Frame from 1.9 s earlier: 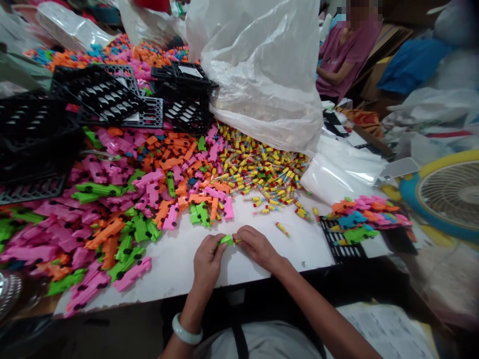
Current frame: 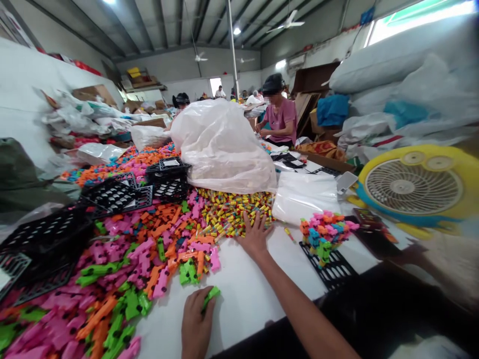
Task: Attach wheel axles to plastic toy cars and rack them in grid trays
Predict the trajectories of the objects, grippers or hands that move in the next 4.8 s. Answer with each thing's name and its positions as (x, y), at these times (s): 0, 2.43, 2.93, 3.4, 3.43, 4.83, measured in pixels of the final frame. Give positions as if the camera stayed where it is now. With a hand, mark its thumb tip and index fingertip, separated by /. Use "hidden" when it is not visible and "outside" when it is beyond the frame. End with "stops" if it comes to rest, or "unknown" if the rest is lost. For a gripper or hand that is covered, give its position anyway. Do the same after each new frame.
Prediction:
small yellow and red axle piece: hidden hidden hidden (251, 202) (249, 203) (220, 287)
right hand: (234, 236)/(248, 212) (238, 235)/(247, 215) (243, 217)/(248, 209) (245, 200)/(248, 201) (244, 202)/(247, 202) (221, 285)/(218, 289)

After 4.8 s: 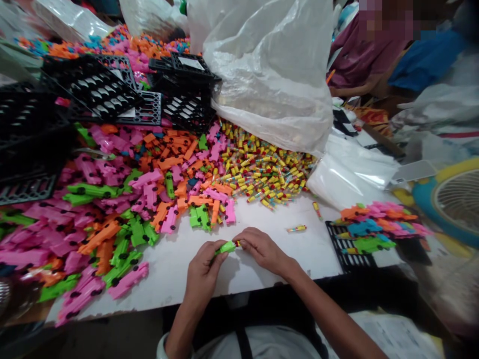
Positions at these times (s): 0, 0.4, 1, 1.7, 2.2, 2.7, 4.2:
green plastic toy car: (226, 247) (225, 248) (206, 216) (186, 238) (186, 238) (186, 238) hidden
heap of yellow axle pieces: (263, 168) (263, 168) (263, 168) (263, 168) (263, 168) (263, 168) (269, 147)
left hand: (226, 253)/(229, 245) (225, 252)/(228, 246) (213, 227)/(203, 208) (203, 261)/(184, 243) unknown
right hand: (241, 244)/(233, 244) (239, 248)/(232, 249) (275, 209)/(281, 188) (289, 244)/(286, 229) (289, 243)/(285, 231) (294, 241)/(308, 225) (265, 159)/(276, 145)

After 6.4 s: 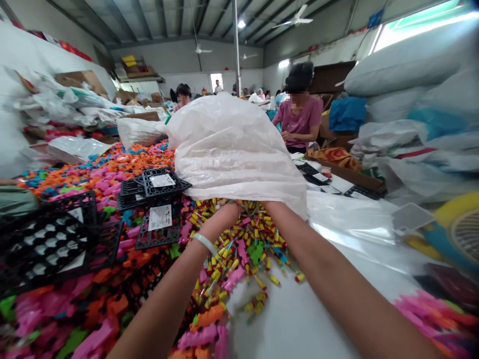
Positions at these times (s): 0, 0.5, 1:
left hand: (245, 210)/(243, 208) (226, 242)/(210, 222) (232, 242)/(210, 221)

